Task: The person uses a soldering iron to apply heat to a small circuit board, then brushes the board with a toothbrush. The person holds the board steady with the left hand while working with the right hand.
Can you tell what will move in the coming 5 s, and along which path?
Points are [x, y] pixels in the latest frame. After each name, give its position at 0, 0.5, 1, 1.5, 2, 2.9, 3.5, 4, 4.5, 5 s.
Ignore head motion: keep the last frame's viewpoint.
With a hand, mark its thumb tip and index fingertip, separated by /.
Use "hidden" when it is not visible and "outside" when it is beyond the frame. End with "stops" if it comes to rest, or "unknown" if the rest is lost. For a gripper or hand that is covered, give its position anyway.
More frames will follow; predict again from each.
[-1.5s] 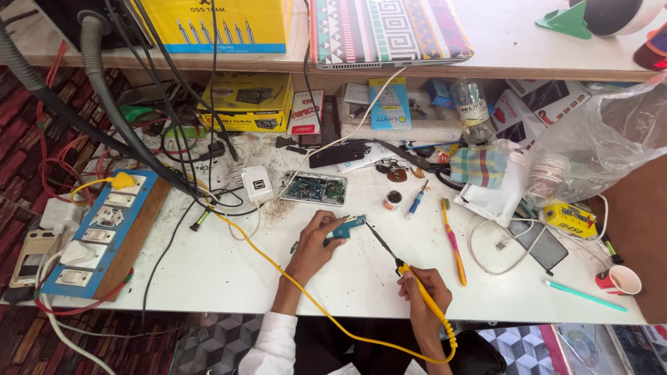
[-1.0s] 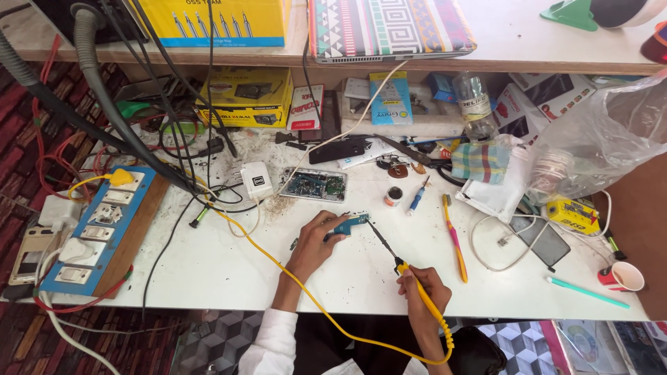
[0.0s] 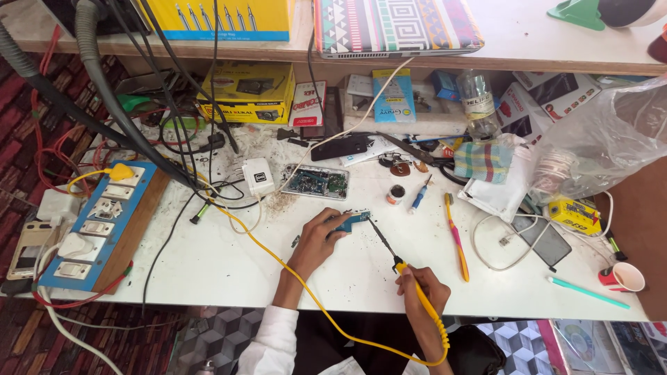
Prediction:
left hand: [346, 236]/[351, 213] [347, 235]/[351, 211] [347, 235]/[351, 211] [346, 234]/[347, 209] [333, 229]/[343, 219] [345, 238]/[349, 224] [348, 239]/[350, 209] [347, 236]/[349, 211] [347, 234]/[348, 207] [344, 229]/[347, 208]

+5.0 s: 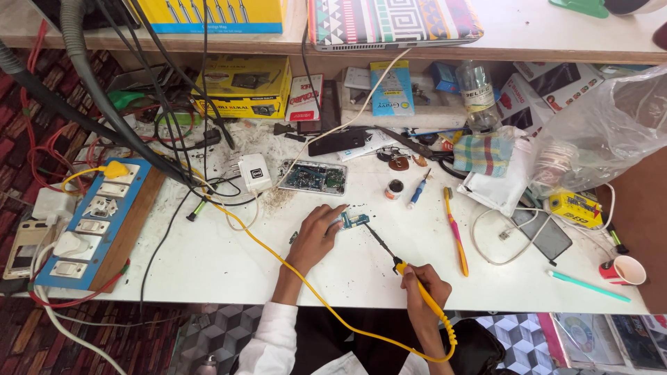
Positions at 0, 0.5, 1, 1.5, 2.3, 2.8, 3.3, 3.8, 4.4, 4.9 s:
yellow soldering iron: [403, 270] [397, 268] [380, 272] [379, 269] [391, 263] [378, 267] [392, 262] [383, 264] [385, 262] [391, 260]
right hand: [409, 268]/[407, 276] [401, 265]/[402, 276] [377, 278]/[378, 273] [377, 278]/[380, 268] [392, 263]/[390, 274] [373, 273]/[378, 270] [395, 260]/[392, 272] [379, 269]/[385, 268] [382, 264]/[386, 269] [389, 264]/[393, 262]

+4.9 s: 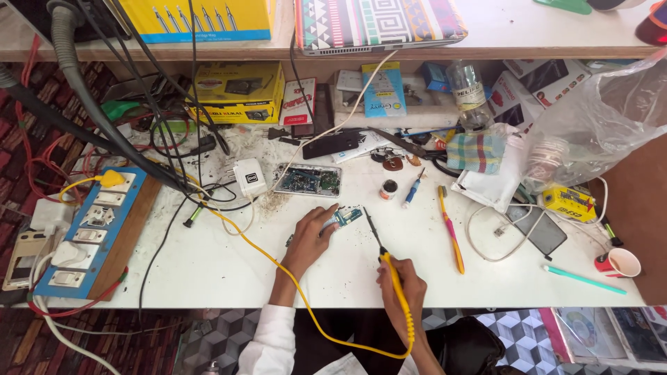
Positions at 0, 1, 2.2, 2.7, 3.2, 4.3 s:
yellow soldering iron: [387, 259] [390, 267] [386, 266] [390, 268] [387, 269] [378, 272]
right hand: [384, 264]/[388, 262] [392, 266]/[389, 270] [389, 264]/[384, 269] [394, 265]/[390, 272] [390, 267]/[386, 273] [379, 273]/[380, 280]

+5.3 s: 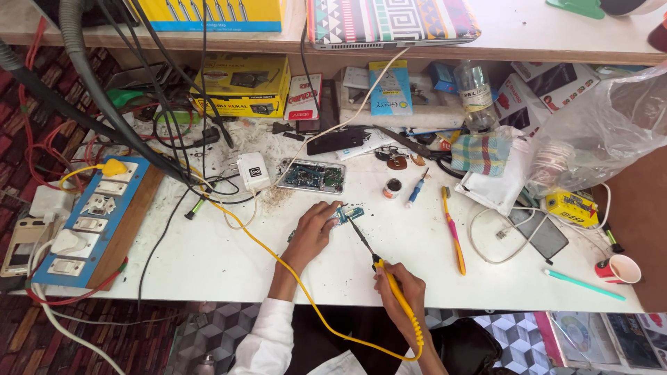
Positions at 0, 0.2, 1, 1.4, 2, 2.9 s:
right hand: [379, 269]/[381, 273] [384, 266]/[383, 271] [385, 265]/[384, 266] [387, 263]/[384, 266] [381, 265]/[382, 270] [395, 264]/[390, 270]

